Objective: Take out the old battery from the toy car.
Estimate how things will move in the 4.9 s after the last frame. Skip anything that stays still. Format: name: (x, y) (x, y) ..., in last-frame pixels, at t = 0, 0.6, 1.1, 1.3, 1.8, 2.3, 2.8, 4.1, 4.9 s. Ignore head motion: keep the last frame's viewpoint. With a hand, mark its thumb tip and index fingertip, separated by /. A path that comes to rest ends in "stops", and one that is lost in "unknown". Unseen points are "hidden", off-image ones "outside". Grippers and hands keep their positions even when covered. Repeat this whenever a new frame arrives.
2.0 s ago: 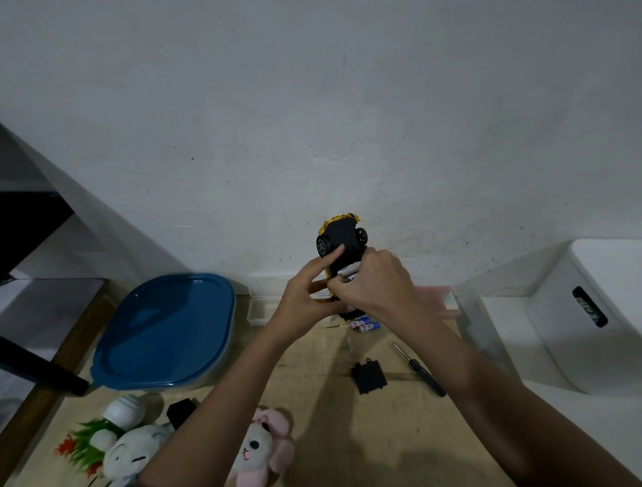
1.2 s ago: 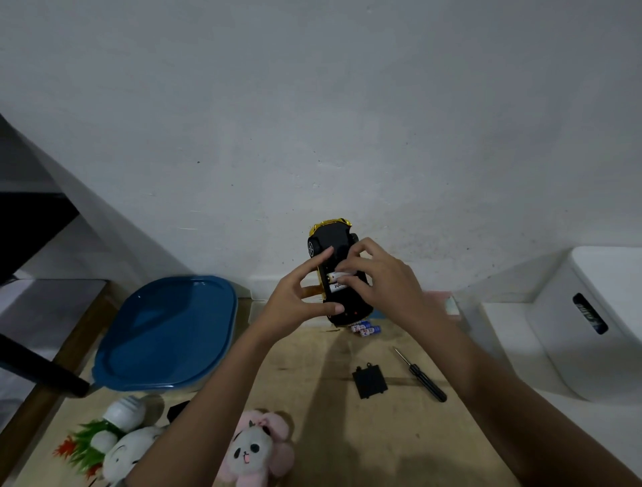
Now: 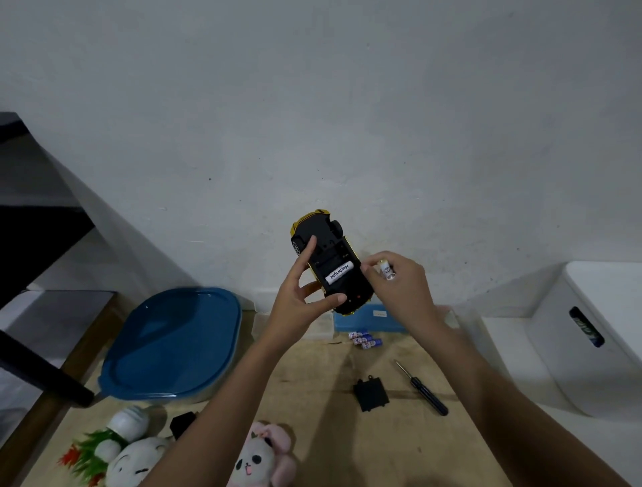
gold toy car: (331, 261) (325, 254) (337, 270) (337, 270) (331, 260) (339, 261) (339, 258) (348, 255) (346, 254)
white battery: (386, 269) (395, 264) (402, 260) (403, 262) hidden hidden hidden (378, 259) (386, 257)
white battery: (339, 271) (334, 261) (349, 270) (350, 270) (344, 257) (353, 259) (352, 258) (360, 256) (364, 251)
left hand: (345, 294)/(316, 236) (347, 279)/(293, 224) (316, 276)/(301, 217) (318, 277)/(308, 229) (316, 272)/(296, 230) (327, 277)/(308, 241) (326, 280)/(314, 244) (331, 277)/(324, 244) (332, 272)/(322, 239)
right hand: (365, 263)/(362, 266) (357, 259)/(362, 280) (376, 253)/(373, 260) (381, 246)/(374, 253) (394, 254)/(383, 264) (358, 239)/(372, 248) (354, 238)/(362, 247) (363, 245)/(370, 249) (370, 246)/(381, 251)

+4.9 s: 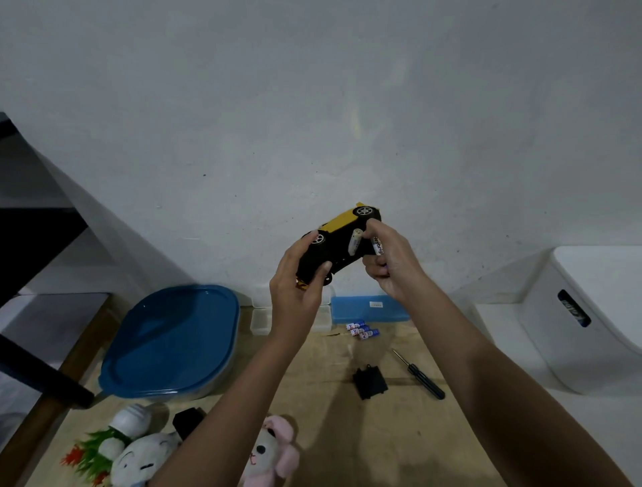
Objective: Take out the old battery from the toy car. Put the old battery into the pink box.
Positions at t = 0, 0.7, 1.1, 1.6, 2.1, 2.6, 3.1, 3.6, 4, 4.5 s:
gold toy car: (338, 244) (325, 248) (326, 257) (327, 258) (330, 269) (305, 340) (321, 364) (323, 376) (321, 368) (317, 360)
white battery: (377, 246) (372, 247) (369, 248) (368, 249) (372, 256) (375, 292) (383, 316) (382, 325) (420, 319) (453, 323)
white battery: (355, 241) (338, 240) (347, 244) (347, 242) (352, 254) (365, 284) (377, 309) (377, 319) (416, 313) (448, 319)
left hand: (325, 262)/(314, 230) (316, 261)/(298, 238) (326, 273)/(308, 244) (338, 280)/(313, 243) (340, 294)/(311, 247) (329, 332)/(305, 289) (343, 330)/(313, 306) (344, 341)/(310, 334) (334, 328)/(304, 321) (413, 314)/(406, 296)
right hand: (361, 236)/(372, 241) (402, 213)/(388, 229) (338, 243)/(348, 233) (344, 237)/(349, 231) (351, 244)/(353, 241) (363, 280)/(363, 281) (374, 309)/(375, 299) (373, 318)/(375, 305) (408, 309)/(409, 306) (441, 315)/(441, 312)

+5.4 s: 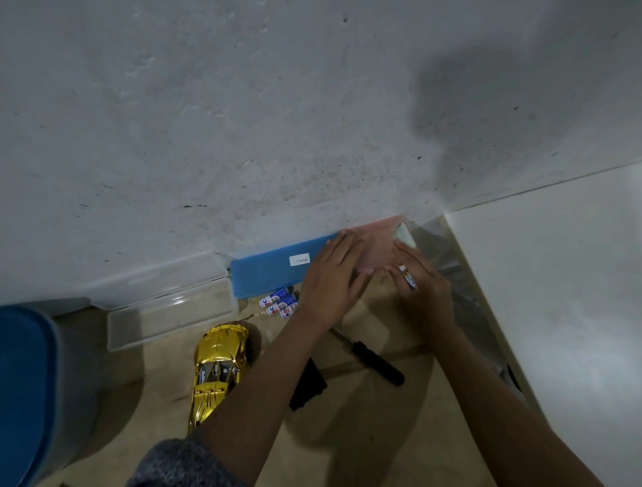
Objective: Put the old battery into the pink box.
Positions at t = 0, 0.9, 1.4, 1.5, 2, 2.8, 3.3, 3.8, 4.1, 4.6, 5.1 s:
white battery: (408, 278) (410, 275) (411, 275) (410, 275) (411, 277) (410, 278) (456, 271) (441, 272) (432, 273) (417, 274) (404, 270)
right hand: (391, 267)/(396, 251) (387, 265)/(397, 256) (389, 264)/(393, 251) (384, 268)/(393, 253) (390, 261)/(398, 248) (397, 262)/(400, 257) (443, 249)/(440, 249) (440, 241)/(436, 271) (439, 236)/(421, 261) (398, 265)/(394, 248) (387, 263)/(393, 249)

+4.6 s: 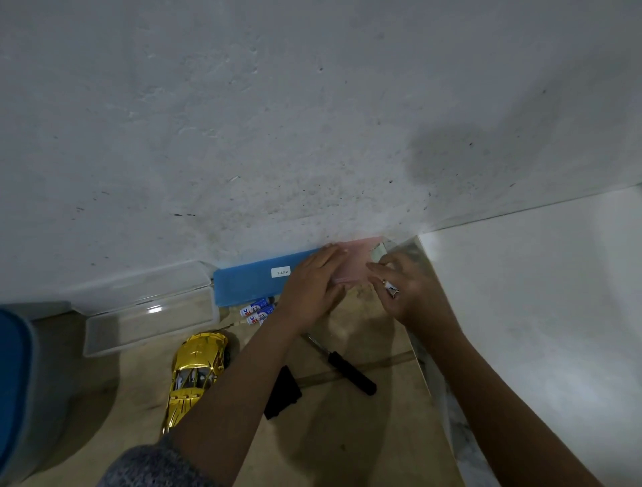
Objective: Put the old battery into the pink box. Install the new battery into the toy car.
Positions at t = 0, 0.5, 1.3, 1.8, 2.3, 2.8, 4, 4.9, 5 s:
gold toy car: (194, 385) (194, 385) (194, 385) (194, 385) (194, 385) (194, 385) (194, 385) (195, 399) (196, 400)
white battery: (390, 288) (378, 283) (362, 287) (380, 272) (427, 274) (375, 277) (359, 259) stops
white battery: hidden hidden hidden hidden hidden (372, 271) (354, 252) stops
left hand: (347, 277)/(345, 242) (348, 276)/(347, 242) (348, 279)/(344, 240) (352, 273)/(347, 240) (349, 250)/(355, 238) (351, 247)/(350, 238) (349, 294)/(360, 265) (231, 373)/(179, 339) (232, 378)/(182, 341)
right hand: (373, 279)/(370, 263) (363, 277)/(369, 264) (376, 284)/(380, 269) (371, 267)/(368, 253) (409, 252)/(400, 277) (373, 266)/(368, 262) (375, 272)/(375, 268) (276, 324)/(262, 309) (274, 326)/(260, 307)

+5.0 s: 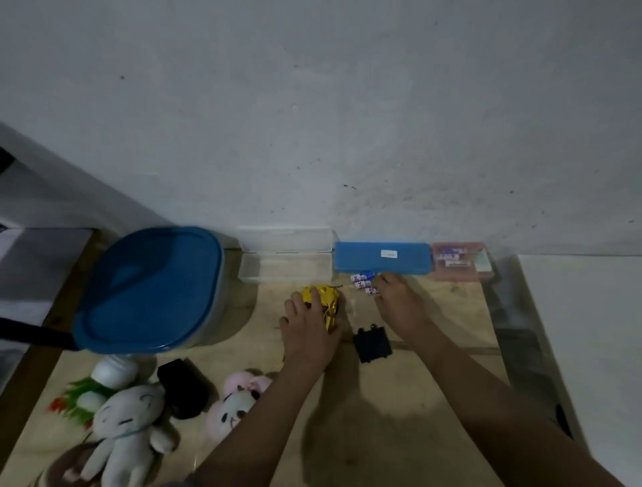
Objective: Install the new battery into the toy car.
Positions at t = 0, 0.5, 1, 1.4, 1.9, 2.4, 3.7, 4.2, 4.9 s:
gold toy car: (317, 326) (299, 316) (305, 269) (335, 252) (319, 256) (287, 248) (303, 252) (290, 261) (277, 254)
blue and white battery: (362, 276) (360, 281) (335, 239) (361, 217) (330, 230) (293, 230) hidden (292, 244) (280, 245)
blue and white battery: (364, 283) hidden hidden hidden hidden hidden (296, 248) (290, 257) (279, 255)
left hand: (343, 320)/(312, 283) (312, 304)/(285, 279) (287, 242)/(293, 217) (356, 299)/(296, 181) (344, 304)/(277, 183) (308, 292)/(251, 200) (321, 296)/(275, 209) (307, 305)/(265, 210) (294, 293)/(252, 215)
right hand: (378, 293)/(369, 277) (363, 285)/(360, 270) (332, 237)/(342, 225) (359, 214)/(376, 215) (350, 238)/(345, 217) (315, 239)/(308, 212) (302, 247)/(291, 239) (295, 260)/(290, 260) (358, 268)/(351, 261)

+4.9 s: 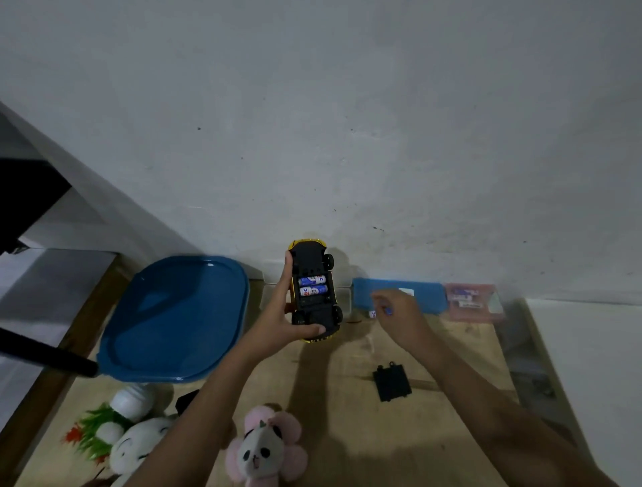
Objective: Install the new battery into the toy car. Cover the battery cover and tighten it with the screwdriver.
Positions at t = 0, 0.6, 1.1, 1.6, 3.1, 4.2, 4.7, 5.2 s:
gold toy car: (313, 289) (315, 289) (325, 271) (328, 267) (288, 323) (283, 265) (277, 254) (273, 250)
blue and white battery: (312, 280) (314, 279) (322, 260) (325, 255) (287, 311) hidden hidden hidden
blue and white battery: (313, 290) (315, 289) (325, 272) (329, 269) (288, 323) hidden hidden hidden
blue and white battery: (380, 312) (365, 306) (343, 269) (333, 270) (296, 329) hidden hidden hidden
black battery cover: (391, 382) (391, 382) (391, 382) (391, 382) (390, 385) (283, 259) (280, 247) (277, 243)
left hand: (325, 327)/(290, 251) (328, 326)/(290, 252) (344, 309)/(288, 232) (348, 315)/(287, 219) (295, 366)/(266, 280) (287, 318)/(247, 202) (281, 308)/(241, 184) (278, 306)/(242, 178)
right hand: (380, 305)/(372, 298) (369, 319)/(363, 310) (353, 265)/(358, 265) (353, 279)/(351, 266) (392, 380)/(401, 380) (304, 254)/(303, 241) (300, 240)/(300, 229) (298, 235)/(299, 225)

